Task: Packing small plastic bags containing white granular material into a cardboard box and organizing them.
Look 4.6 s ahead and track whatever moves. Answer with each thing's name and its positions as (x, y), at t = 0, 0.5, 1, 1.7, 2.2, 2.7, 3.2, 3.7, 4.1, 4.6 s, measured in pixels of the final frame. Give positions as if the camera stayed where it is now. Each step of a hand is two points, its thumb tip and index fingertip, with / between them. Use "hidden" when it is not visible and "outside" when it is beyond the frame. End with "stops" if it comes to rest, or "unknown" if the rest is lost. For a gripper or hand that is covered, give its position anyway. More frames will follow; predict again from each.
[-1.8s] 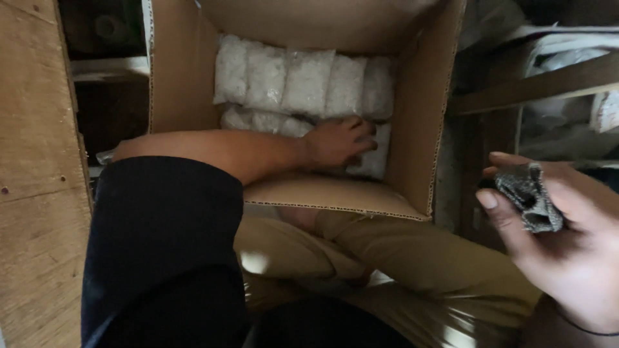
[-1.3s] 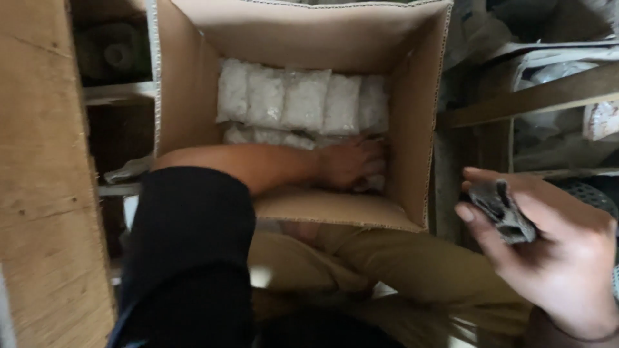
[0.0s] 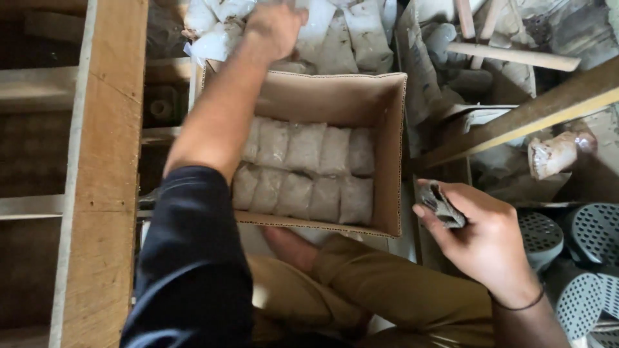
gray cloth rag: (441, 205) (418, 187) (423, 173) (499, 186) (533, 188) (548, 193) (553, 185) (536, 185) (502, 219) (350, 151)
clear bag of white granules: (311, 27) (317, 27) (326, 23) (528, 264) (538, 225) (556, 225) (580, 210) (454, 326) (358, 261) (203, 271)
left hand: (284, 30)/(296, 23) (276, 37)/(290, 41) outside (415, 61)/(431, 79) (463, 83)/(460, 34) (469, 74)/(460, 48) (438, 80)/(436, 88) (389, 143)/(369, 103) (382, 149)/(393, 127) (332, 103)/(331, 86)
right hand: (421, 209)/(421, 187) (411, 196)/(395, 177) (426, 162)/(424, 147) (476, 163)/(484, 152) (506, 167)/(510, 159) (526, 164)/(526, 156) (539, 157)/(535, 146) (521, 172)/(531, 149) outside (378, 188)/(353, 174)

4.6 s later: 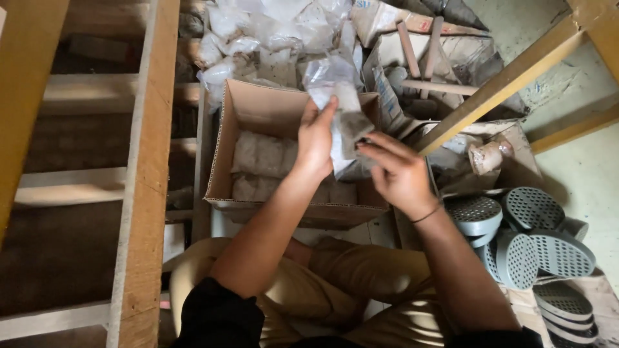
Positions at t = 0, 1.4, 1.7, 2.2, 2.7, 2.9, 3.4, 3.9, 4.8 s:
gray cloth rag: (354, 131) (440, 145) (501, 139) (460, 150) (511, 136) (468, 144) (436, 166) (434, 154) (449, 150)
clear bag of white granules: (339, 111) (405, 180) (411, 193) (397, 205) (418, 199) (420, 201) (406, 202) (397, 198) (393, 197)
left hand: (341, 96)/(337, 89) (410, 169)/(421, 143) (415, 177)/(436, 147) (406, 181)/(425, 164) (412, 190)/(441, 144) (416, 190)/(443, 134) (413, 188)/(418, 124) (416, 172)/(410, 120) (408, 177)/(401, 128)
right hand: (374, 159)/(358, 147) (434, 137)/(420, 130) (525, 163)/(482, 160) (456, 160)/(460, 144) (487, 132)/(507, 115) (465, 137)/(464, 125) (415, 179)/(420, 159) (409, 162)/(419, 151) (414, 157)/(438, 148)

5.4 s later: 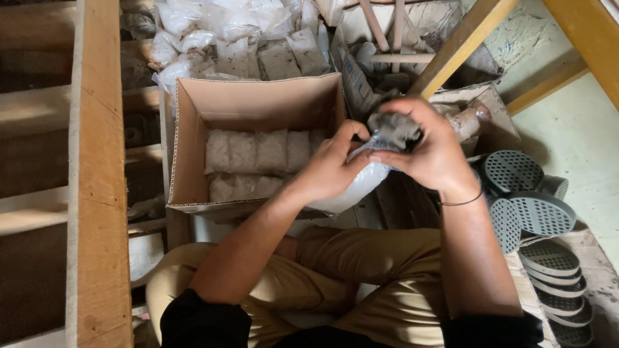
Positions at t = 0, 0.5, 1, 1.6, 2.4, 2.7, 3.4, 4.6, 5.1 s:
gray cloth rag: (395, 130) (416, 114) (373, 142) (428, 109) (356, 132) (337, 142) (331, 152) (378, 134) (381, 117)
clear bag of white granules: (358, 180) (364, 177) (342, 165) (354, 156) (332, 143) (330, 143) (310, 102) (315, 99) (296, 87)
left hand: (372, 154)/(366, 138) (372, 148)/(377, 142) (346, 123)/(355, 92) (353, 127)/(360, 103) (329, 105)/(347, 110) (328, 97)/(343, 97) (274, 95)/(294, 64) (297, 93)/(314, 81) (324, 92)/(318, 91)
right hand: (364, 159)/(378, 106) (395, 102)/(401, 129) (362, 150)/(355, 128) (425, 104)/(436, 81) (359, 139)/(348, 111) (341, 146)/(329, 116) (337, 161)/(329, 135) (355, 126)/(365, 114) (370, 120)/(368, 133)

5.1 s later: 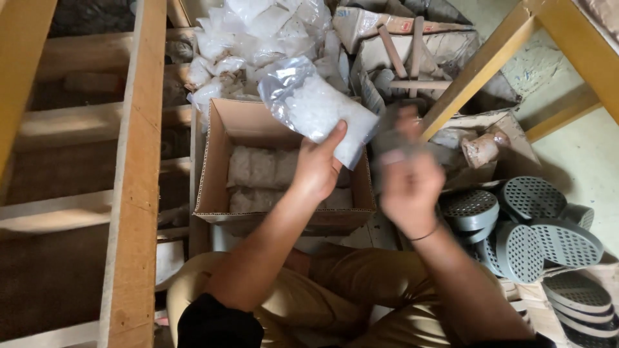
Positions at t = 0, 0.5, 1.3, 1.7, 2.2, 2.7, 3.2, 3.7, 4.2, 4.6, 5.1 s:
gray cloth rag: (399, 140) (384, 147) (406, 122) (384, 137) (383, 155) (367, 163) (355, 156) (355, 150) (368, 155) (375, 141) (351, 161)
clear bag of white granules: (319, 110) (323, 113) (371, 143) (352, 128) (336, 111) (337, 115) (341, 124) (360, 125) (361, 145) (375, 173) (334, 120)
left hand: (345, 115)/(339, 115) (359, 128)/(351, 119) (398, 180)/(398, 151) (378, 169)/(376, 138) (367, 146)/(349, 116) (318, 113)/(326, 105) (311, 108)/(340, 101) (337, 114)/(377, 116) (337, 123)/(381, 121) (369, 155)/(402, 154) (291, 113)/(329, 82)
right hand: (388, 142)/(385, 155) (394, 155)/(387, 125) (404, 141)/(403, 114) (388, 145)/(380, 121) (361, 160)/(373, 136) (365, 173)/(357, 165) (350, 179)/(350, 168) (351, 172)/(350, 144) (370, 159)/(368, 127) (382, 153)/(381, 116) (356, 190)/(339, 171)

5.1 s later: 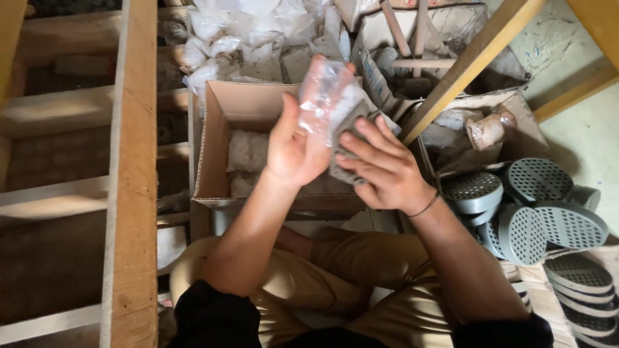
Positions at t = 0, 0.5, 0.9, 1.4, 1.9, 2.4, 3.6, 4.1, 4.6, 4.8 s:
gray cloth rag: (350, 145) (358, 143) (353, 146) (350, 142) (384, 136) (358, 137) (410, 111) (394, 116) (426, 113) (365, 138)
clear bag of white granules: (332, 102) (339, 107) (339, 108) (337, 106) (334, 96) (317, 97) (315, 94) (336, 107) (345, 112) (342, 109)
left hand: (286, 94)/(325, 61) (300, 98)/(335, 61) (296, 103)/(340, 73) (304, 104)/(334, 71) (299, 97)/(324, 76) (305, 100)/(323, 92) (250, 80)/(292, 68) (295, 91)/(337, 82) (302, 90)/(339, 81) (332, 105)/(344, 106)
right hand: (355, 175)/(338, 156) (352, 162)/(342, 145) (349, 161)/(340, 142) (341, 162)/(335, 143) (375, 182)/(365, 148) (352, 151)/(350, 127) (405, 114)/(400, 113) (395, 122)/(405, 94) (447, 104)/(454, 80) (369, 134)/(372, 109)

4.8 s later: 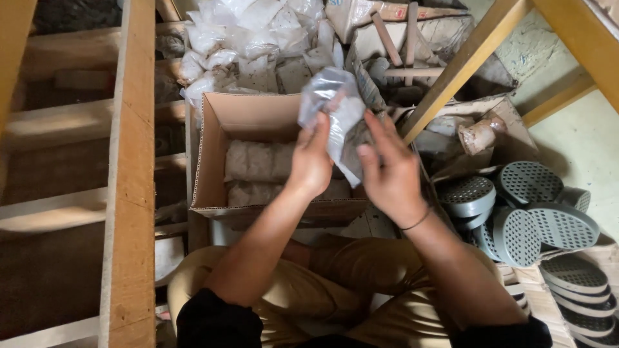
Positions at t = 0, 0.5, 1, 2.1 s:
gray cloth rag: (359, 145) (362, 147) (370, 154) (386, 154)
clear bag of white granules: (336, 118) (334, 125) (315, 120) (332, 125)
left hand: (326, 114)/(338, 114) (325, 111)/(325, 119) (271, 92)/(291, 81) (333, 128)/(302, 73)
right hand: (362, 141)/(364, 116) (365, 143)/(371, 113) (364, 143)/(369, 123) (375, 150)/(375, 127)

